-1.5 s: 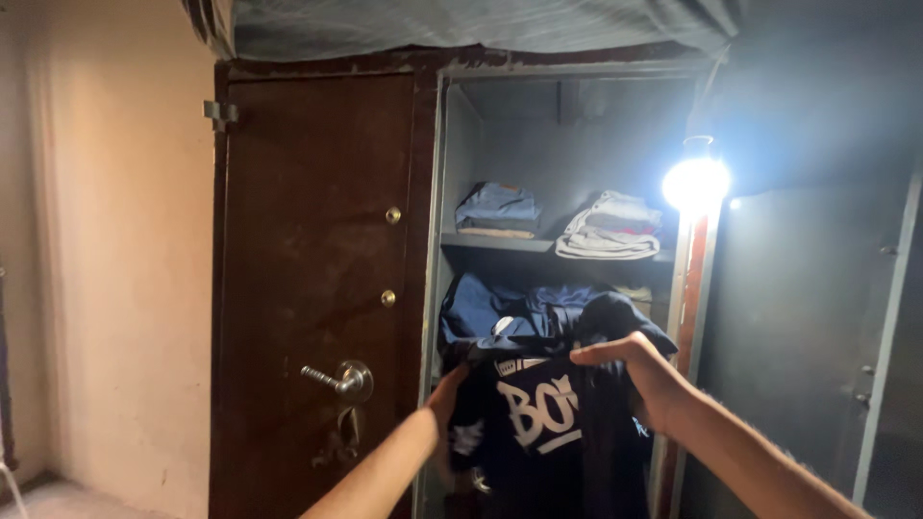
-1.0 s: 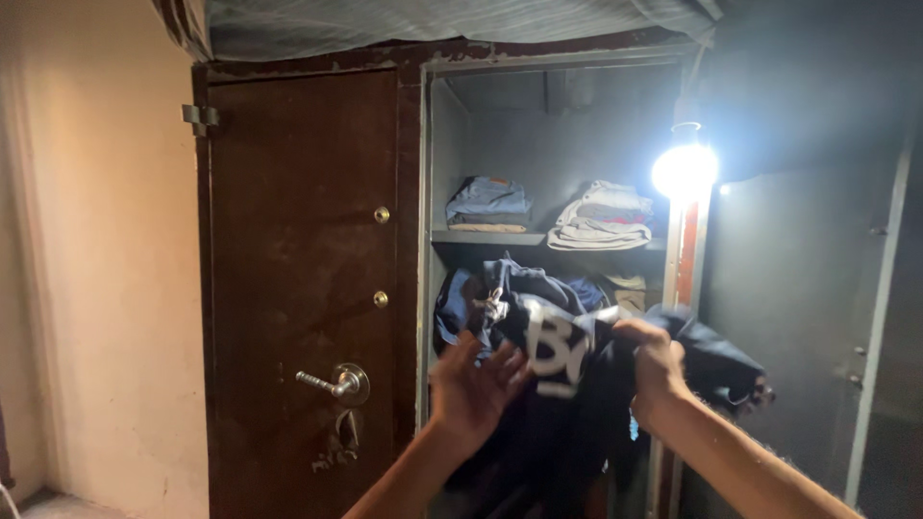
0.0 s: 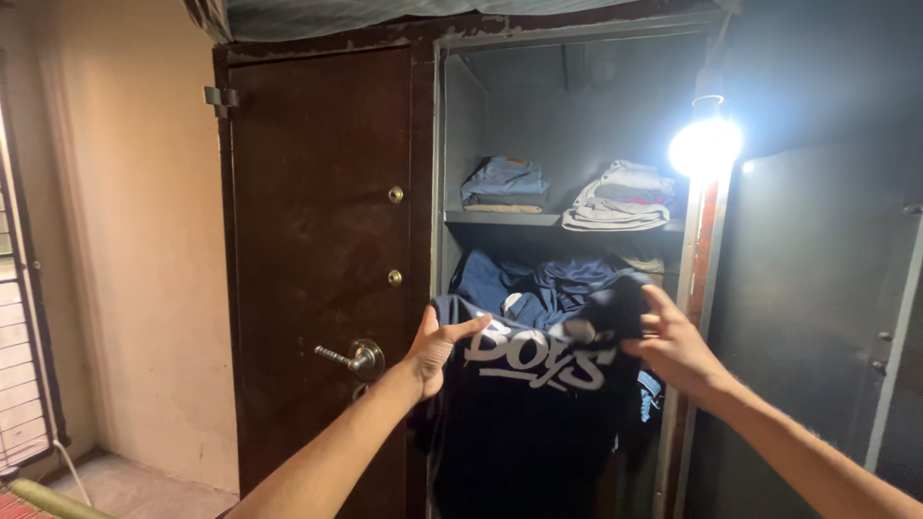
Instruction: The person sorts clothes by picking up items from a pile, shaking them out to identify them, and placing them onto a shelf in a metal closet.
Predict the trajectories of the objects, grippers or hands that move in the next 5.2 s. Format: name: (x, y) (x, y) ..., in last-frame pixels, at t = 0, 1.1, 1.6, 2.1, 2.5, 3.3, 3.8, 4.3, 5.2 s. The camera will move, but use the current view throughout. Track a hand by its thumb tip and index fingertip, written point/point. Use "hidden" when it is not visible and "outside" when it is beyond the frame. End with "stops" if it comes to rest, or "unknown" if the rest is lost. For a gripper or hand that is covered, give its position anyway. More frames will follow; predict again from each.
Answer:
navy T-shirt with white BOYS print: (534, 404) (534, 391) (516, 425) (508, 431) (499, 388) (492, 440) (483, 424) (504, 448) (540, 386)
left hand: (483, 322)/(453, 306) (466, 350)/(443, 307) (442, 341)/(440, 364) (415, 319)/(414, 335) (386, 289)/(390, 312) (399, 341)/(408, 338) (378, 328)/(374, 348) (415, 355)/(419, 356) (437, 358)/(463, 372)
right hand: (623, 348)/(636, 288) (595, 332)/(624, 308) (589, 357)/(585, 362) (618, 347)/(620, 361) (613, 331)/(611, 335) (579, 349)/(588, 333) (603, 339)/(629, 298) (608, 381)/(606, 357) (611, 287)/(637, 250)

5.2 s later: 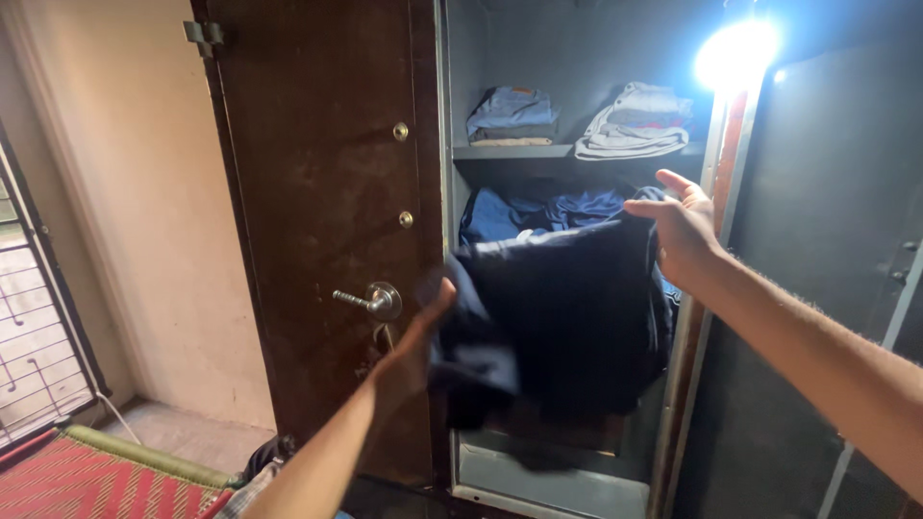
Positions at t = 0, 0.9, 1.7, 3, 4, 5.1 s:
navy T-shirt with white BOYS print: (555, 317) (590, 333) (603, 327) (513, 343) (541, 354) (562, 337)
left hand: (450, 294)/(476, 308) (450, 324)/(450, 341) (429, 241)/(428, 232) (463, 252)/(470, 232) (476, 290)/(485, 298) (496, 294)/(509, 298)
right hand: (628, 212)/(655, 171) (661, 202)/(692, 164) (671, 228)/(674, 216) (521, 271)/(517, 264) (585, 270)/(578, 267) (626, 307)/(604, 302)

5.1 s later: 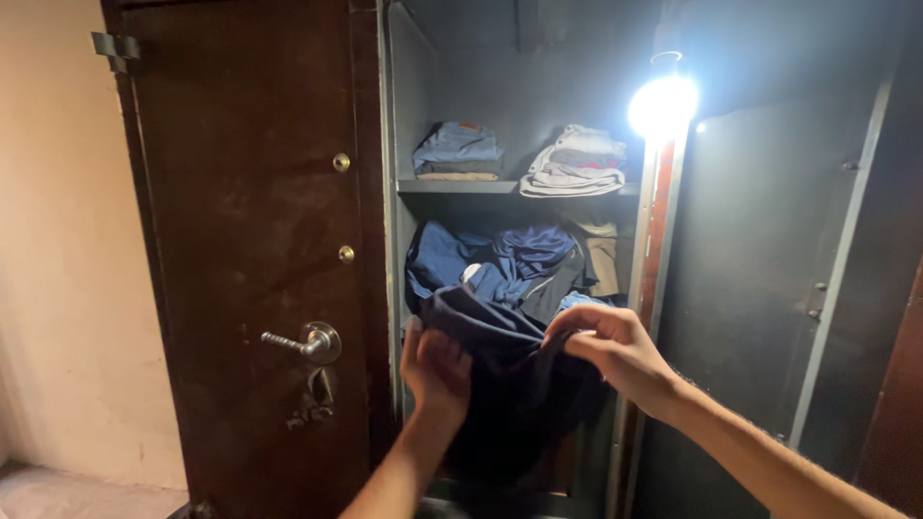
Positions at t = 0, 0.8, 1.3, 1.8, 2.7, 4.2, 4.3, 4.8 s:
navy T-shirt with white BOYS print: (508, 378) (481, 430) (511, 405) (490, 395) (483, 363) (518, 406) (525, 382) (496, 402)
left hand: (440, 332)/(454, 337) (501, 403)/(512, 379) (448, 283)/(492, 319) (470, 320)/(473, 318) (413, 288)/(425, 312) (416, 298)/(407, 298) (409, 278)/(420, 268) (404, 320)/(431, 332)
right hand: (569, 347)/(548, 343) (551, 364)/(551, 401) (525, 362)/(517, 334) (497, 326)/(517, 254) (537, 297)/(529, 302) (628, 390)/(602, 374) (622, 330)/(600, 313) (591, 329)/(567, 319)

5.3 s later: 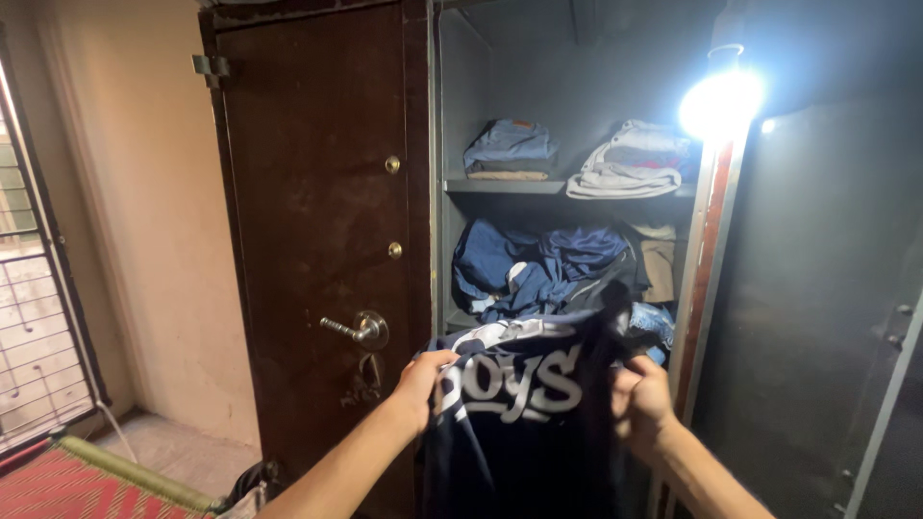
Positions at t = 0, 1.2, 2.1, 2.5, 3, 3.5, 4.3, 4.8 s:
navy T-shirt with white BOYS print: (522, 418) (523, 407) (514, 431) (504, 436) (516, 421) (512, 414) (501, 379) (505, 393)
left hand: (456, 360)/(457, 370) (408, 303)/(440, 327) (406, 359)/(405, 387) (410, 338)/(418, 355) (417, 337)/(412, 353) (392, 336)/(392, 338) (389, 287)/(394, 296) (373, 276)/(382, 284)
right hand: (625, 350)/(593, 357) (618, 319)/(612, 313) (634, 381)/(638, 369) (608, 402)/(616, 383) (642, 375)/(654, 350) (630, 357)/(626, 363) (634, 302)/(627, 309) (638, 265)/(637, 263)

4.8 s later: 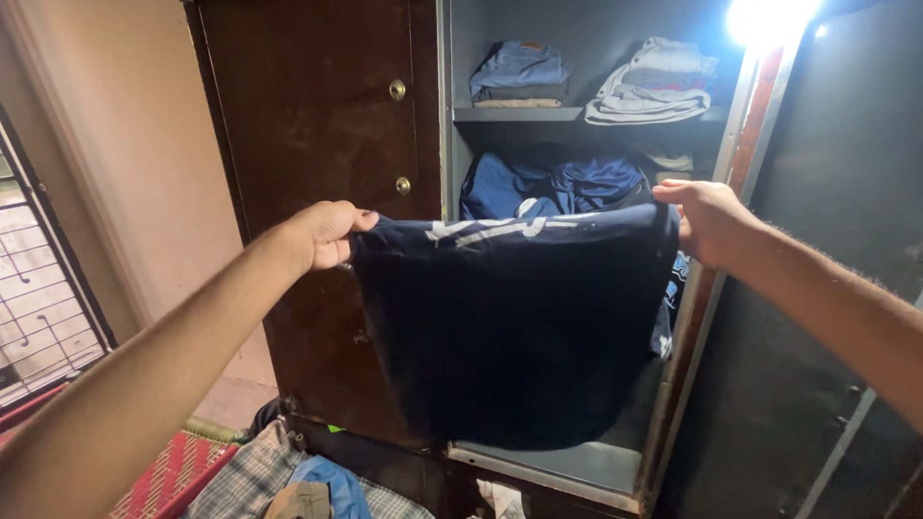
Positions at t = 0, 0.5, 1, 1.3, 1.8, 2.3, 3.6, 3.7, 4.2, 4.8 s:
navy T-shirt with white BOYS print: (516, 324) (513, 313) (496, 311) (493, 286) (507, 316) (511, 285) (497, 300) (500, 300) (511, 302) (525, 334)
left hand: (375, 213)/(385, 220) (366, 206)/(349, 195) (366, 215)/(360, 200) (373, 227)/(370, 201) (368, 222)/(369, 198) (368, 216)/(368, 204) (341, 211)/(357, 219) (334, 204)/(352, 218) (378, 221)/(382, 229) (526, 207)/(536, 215)
right hand: (654, 190)/(652, 189) (655, 215)/(654, 203) (651, 218)/(643, 204) (641, 237)/(631, 223) (653, 219)/(646, 195) (660, 217)/(657, 197) (662, 199)/(652, 206) (665, 203)/(654, 206) (632, 212)/(632, 224) (531, 211)/(527, 221)

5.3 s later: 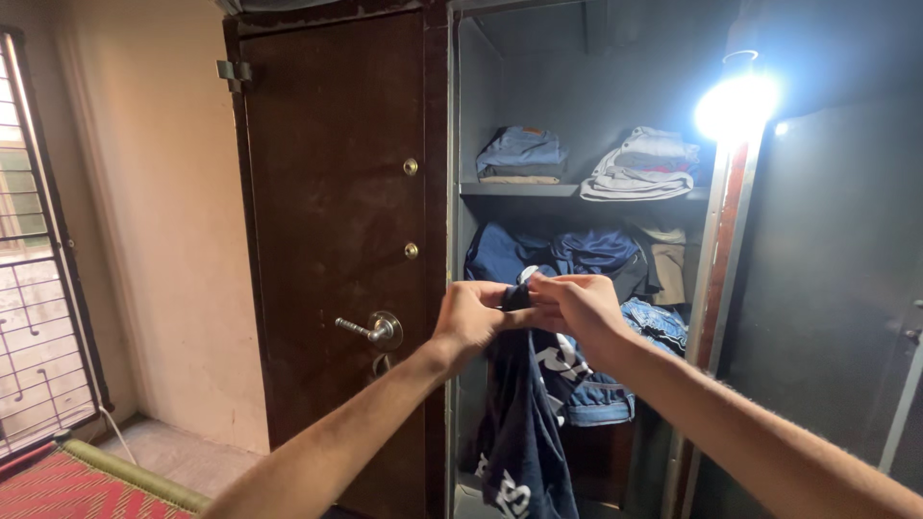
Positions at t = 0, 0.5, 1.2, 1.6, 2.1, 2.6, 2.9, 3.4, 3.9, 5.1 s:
navy T-shirt with white BOYS print: (524, 411) (478, 403) (513, 416) (506, 413) (526, 353) (595, 404) (576, 396) (589, 415) (596, 427) (604, 445)
left hand: (533, 312)/(534, 299) (487, 295)/(491, 292) (459, 331)/(463, 331) (458, 335)/(462, 339) (464, 297)/(482, 277) (494, 447)/(522, 429) (469, 404)/(534, 424) (444, 339)/(495, 350) (439, 376)/(492, 399) (469, 453)/(481, 444)
right hand: (540, 276)/(531, 287) (525, 398)/(520, 379) (568, 340)/(565, 339) (575, 348)/(570, 324) (597, 289)/(585, 295) (612, 365)/(579, 361) (647, 367)/(616, 363) (677, 380)/(648, 377) (678, 382)/(651, 382) (682, 407)/(657, 412)

